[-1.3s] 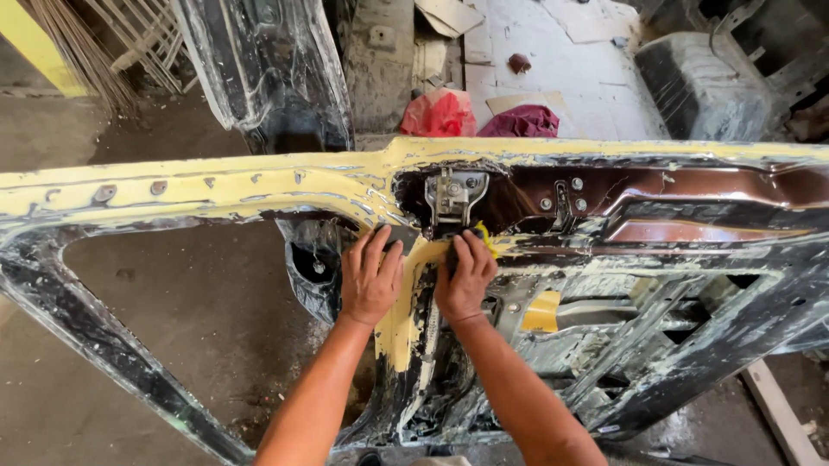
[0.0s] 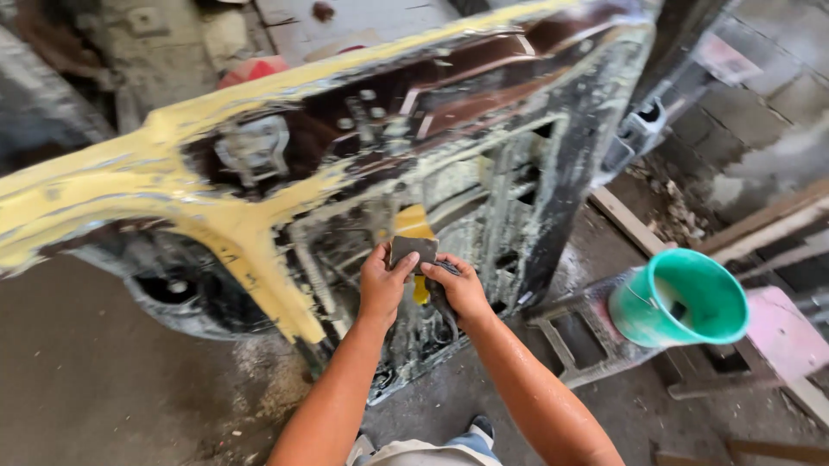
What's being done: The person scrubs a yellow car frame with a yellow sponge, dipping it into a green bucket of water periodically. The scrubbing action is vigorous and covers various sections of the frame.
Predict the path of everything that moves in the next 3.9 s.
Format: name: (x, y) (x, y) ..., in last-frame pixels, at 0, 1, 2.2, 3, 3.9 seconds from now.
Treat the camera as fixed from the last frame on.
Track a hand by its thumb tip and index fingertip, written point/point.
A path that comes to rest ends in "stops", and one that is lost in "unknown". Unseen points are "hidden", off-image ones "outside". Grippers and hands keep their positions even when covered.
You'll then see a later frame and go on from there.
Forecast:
gray sandpaper square: (413, 250) (667, 293) (606, 325) (598, 326) (620, 330)
yellow sponge with dark patch: (426, 286) (650, 312) (623, 340) (657, 330) (617, 345)
left hand: (414, 254)/(408, 245) (647, 309)/(652, 306) (602, 324)/(600, 327) (596, 325)/(593, 328) (612, 333)/(611, 335)
right hand: (426, 265)/(429, 263) (668, 306)/(667, 309) (635, 339)/(628, 333) (673, 338)/(667, 333) (641, 340)/(633, 346)

